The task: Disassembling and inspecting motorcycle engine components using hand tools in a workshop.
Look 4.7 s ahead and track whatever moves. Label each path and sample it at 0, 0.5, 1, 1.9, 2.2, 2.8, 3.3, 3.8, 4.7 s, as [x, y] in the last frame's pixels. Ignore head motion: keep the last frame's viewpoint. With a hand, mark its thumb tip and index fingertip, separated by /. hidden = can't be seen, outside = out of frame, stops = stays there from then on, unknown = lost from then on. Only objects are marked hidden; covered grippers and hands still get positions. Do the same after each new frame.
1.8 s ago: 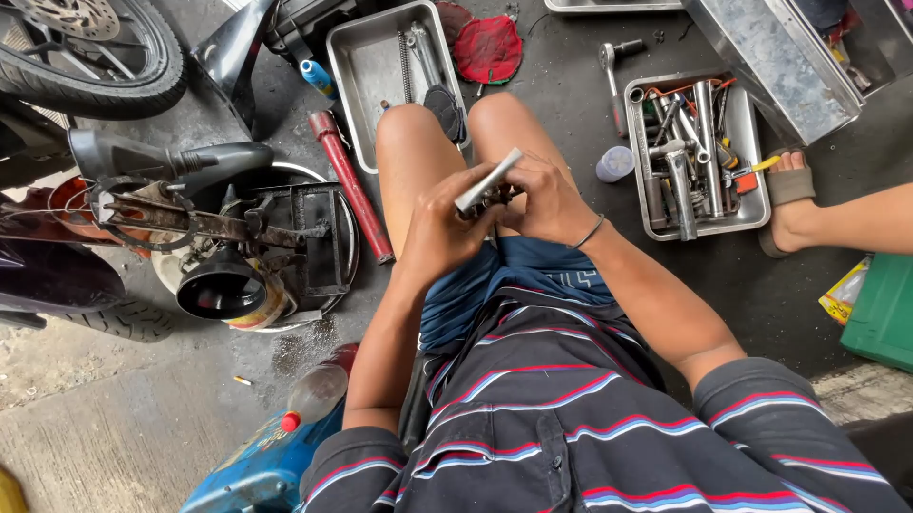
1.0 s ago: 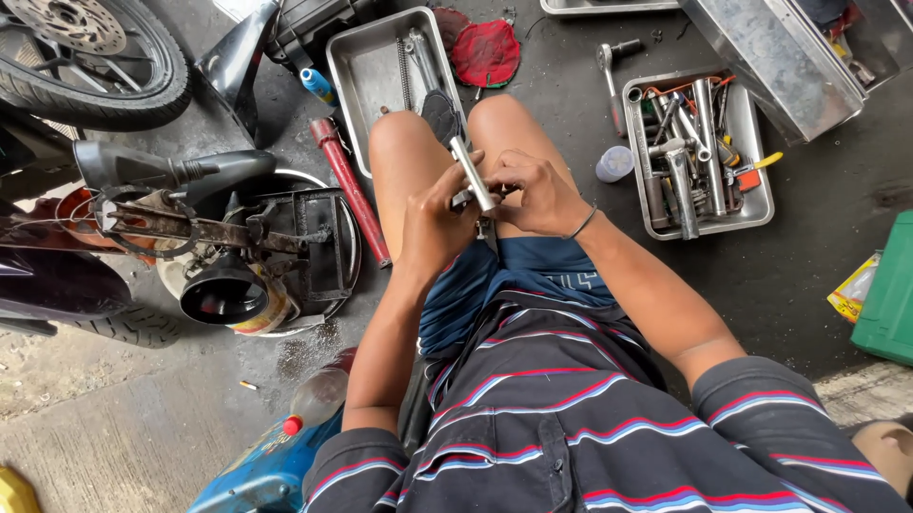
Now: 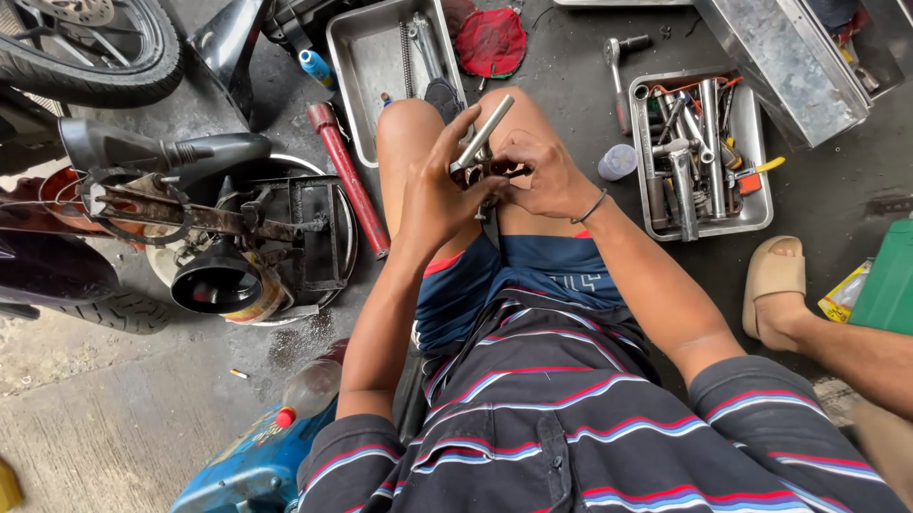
metal T-handle puller clamped on a motorcycle part: [476, 157] [477, 155] [481, 155] [478, 155] [472, 162] [430, 203] [433, 232] [459, 169] [500, 177]
dark gray rag: [442, 98] [442, 98] [442, 98] [442, 98] [442, 98] [442, 98] [441, 118] [507, 74] [595, 279]
left hand: [509, 183]/[480, 106] [504, 170]/[479, 120] [501, 174]/[485, 113] [508, 175]/[484, 114] [498, 176]/[476, 118] [464, 204]/[440, 157] [461, 222]/[459, 214] [480, 178]/[469, 167] [568, 229]/[590, 187]
right hand: [488, 178]/[490, 174] [489, 183]/[501, 172] [490, 184]/[500, 173] [490, 183]/[498, 171] [487, 178]/[493, 171] [465, 207]/[466, 192] [454, 108]/[476, 101] [548, 33]/[553, 63] [602, 203]/[570, 186]

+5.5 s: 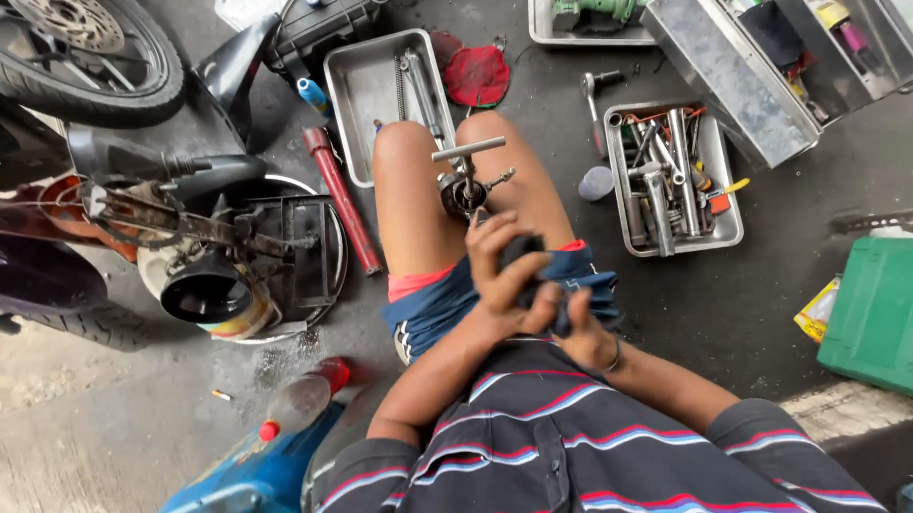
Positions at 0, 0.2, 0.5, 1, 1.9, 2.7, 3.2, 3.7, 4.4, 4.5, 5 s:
dark gray rag: [531, 278] [504, 311] [508, 304] [520, 312] [426, 311] [449, 327] stops
left hand: [556, 294]/[548, 258] [520, 309]/[517, 298] [527, 294]/[498, 267] [510, 312]/[521, 282] [436, 304]/[399, 278] [470, 200]/[459, 184] stops
right hand: [578, 279]/[554, 271] [526, 330]/[507, 335] [526, 363]/[512, 334] [610, 333]/[530, 343] [488, 336]/[474, 318] [436, 154]/[462, 153] [462, 123]/[433, 135] [462, 135]/[449, 142] [424, 153]/[467, 141] [450, 135]/[410, 147] [451, 144]/[464, 139]

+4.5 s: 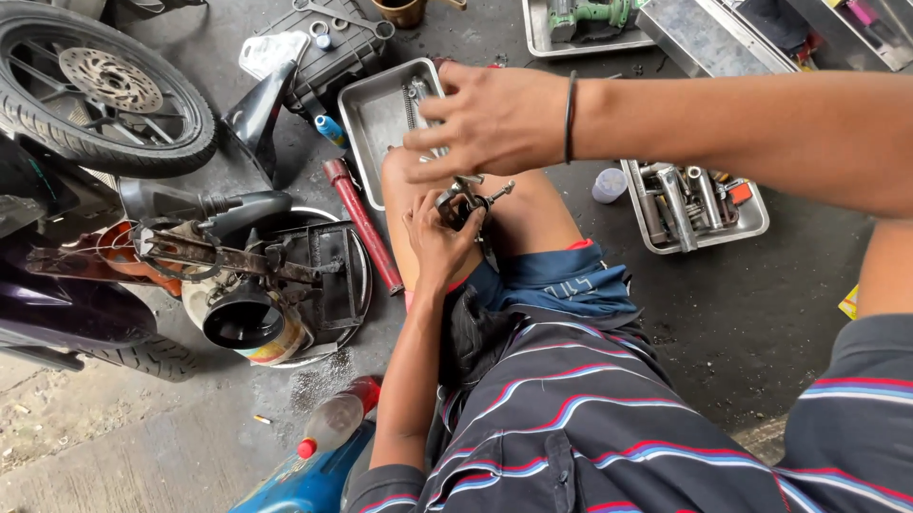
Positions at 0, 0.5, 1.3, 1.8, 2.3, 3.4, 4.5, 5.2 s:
right hand: [457, 151]/[421, 165] [458, 158]/[470, 152] [455, 153]/[437, 161] [451, 166]/[456, 154] [432, 179]/[454, 156] [451, 150]/[417, 158] [456, 153]/[472, 157] [432, 164]/[461, 145]

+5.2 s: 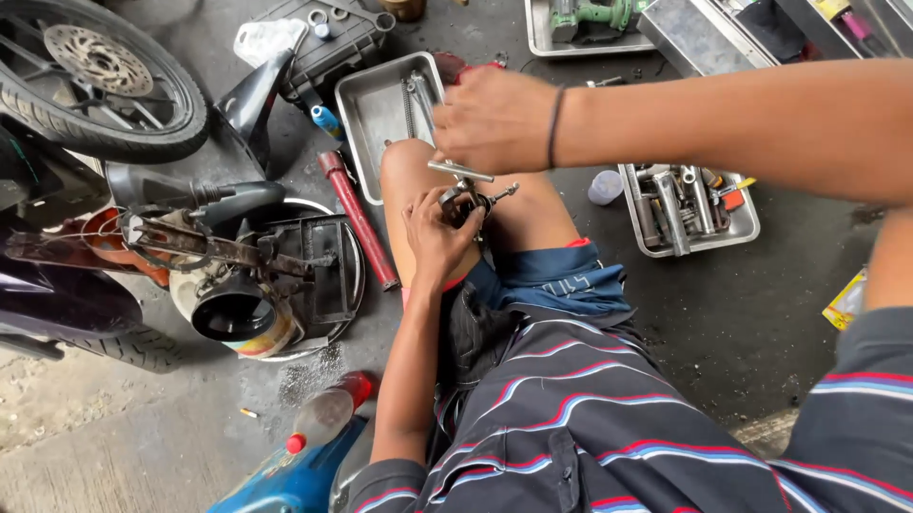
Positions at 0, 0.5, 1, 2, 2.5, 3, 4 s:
metal T-handle puller clamped on a motorcycle part: [461, 194] [459, 199] [462, 206] [469, 202] [473, 197] [484, 194] [485, 190]
left hand: [479, 210]/[474, 203] [478, 210]/[471, 205] [483, 213]/[475, 205] [495, 218]/[481, 198] [496, 224]/[476, 200] [507, 222]/[488, 204] [511, 217]/[489, 187]
right hand: [436, 160]/[466, 141] [439, 172]/[475, 150] [439, 182]/[488, 174] [443, 178]/[482, 161] [489, 204]/[453, 164] [496, 198]/[502, 152] [497, 152]/[501, 158]

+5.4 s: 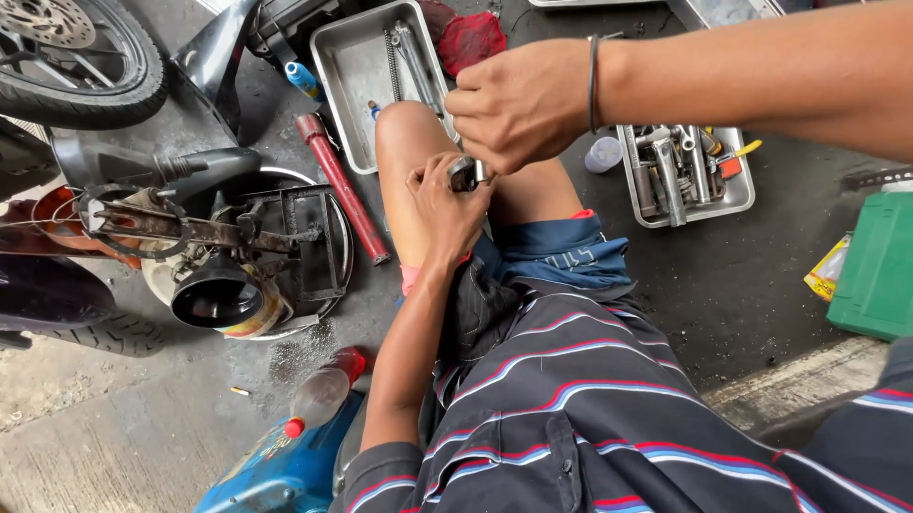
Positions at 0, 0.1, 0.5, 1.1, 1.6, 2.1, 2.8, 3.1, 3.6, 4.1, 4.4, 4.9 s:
metal T-handle puller clamped on a motorcycle part: [466, 171] [466, 171] [465, 178] [461, 182] [450, 189] [448, 175] [470, 173] [482, 171] [508, 160] [519, 187] [516, 185] [511, 168]
left hand: [496, 168]/[477, 169] [492, 176]/[475, 173] [496, 191]/[474, 170] [495, 195]/[476, 182] [492, 201]/[464, 182] [483, 193]/[475, 162] [500, 190]/[478, 172] [503, 187]/[489, 174] [528, 174]/[503, 172] [544, 197]/[522, 186] [550, 197]/[531, 195] [546, 192]/[531, 180]
right hand: [476, 128]/[494, 122] [481, 134]/[496, 130] [463, 141]/[478, 140] [466, 151]/[458, 156] [449, 151]/[474, 154] [461, 200]/[462, 198] [489, 185]/[473, 148] [484, 132]/[500, 140] [519, 109]/[539, 122] [543, 153]/[549, 154] [509, 141]/[516, 141] [496, 127]/[512, 118]

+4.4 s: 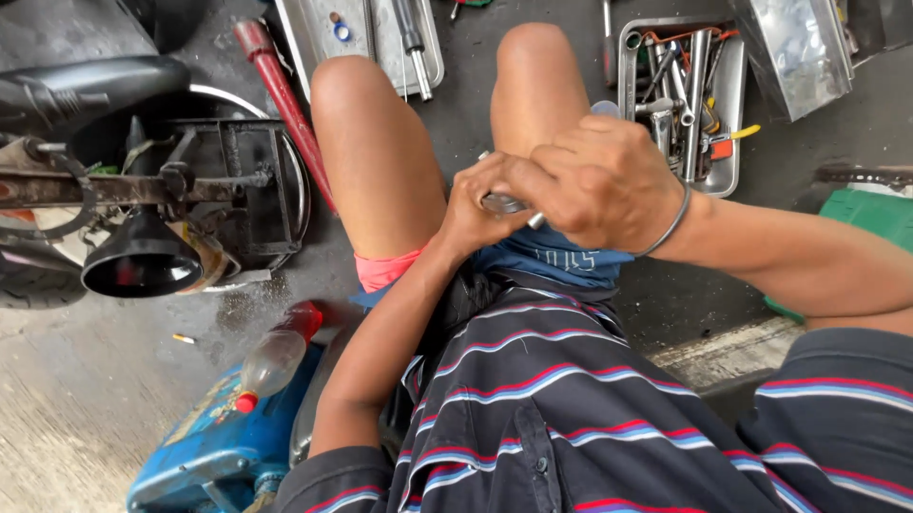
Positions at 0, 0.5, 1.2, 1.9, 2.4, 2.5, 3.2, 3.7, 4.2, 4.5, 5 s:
metal T-handle puller clamped on a motorcycle part: [506, 204] [503, 176] [498, 204] [490, 212] [487, 222] [491, 218] [523, 197] [539, 173] [555, 164] [541, 176] [521, 187]
left hand: [540, 206]/[520, 202] [536, 194]/[521, 177] [521, 212]/[523, 171] [512, 222]/[518, 177] [510, 229]/[515, 184] [514, 229]/[516, 179] [524, 219]/[532, 165] [532, 203]/[541, 147] [539, 197]/[549, 141] [530, 204]/[543, 152] [530, 206]/[533, 160]
right hand: [510, 175]/[517, 168] [496, 153]/[515, 131] [548, 188]/[513, 188] [546, 202]/[558, 210] [530, 229]/[530, 214] [531, 225]/[539, 220] [555, 204]/[554, 192] [591, 168]/[587, 156] [623, 164]/[604, 137] [607, 169]/[585, 140] [595, 148]/[570, 166]

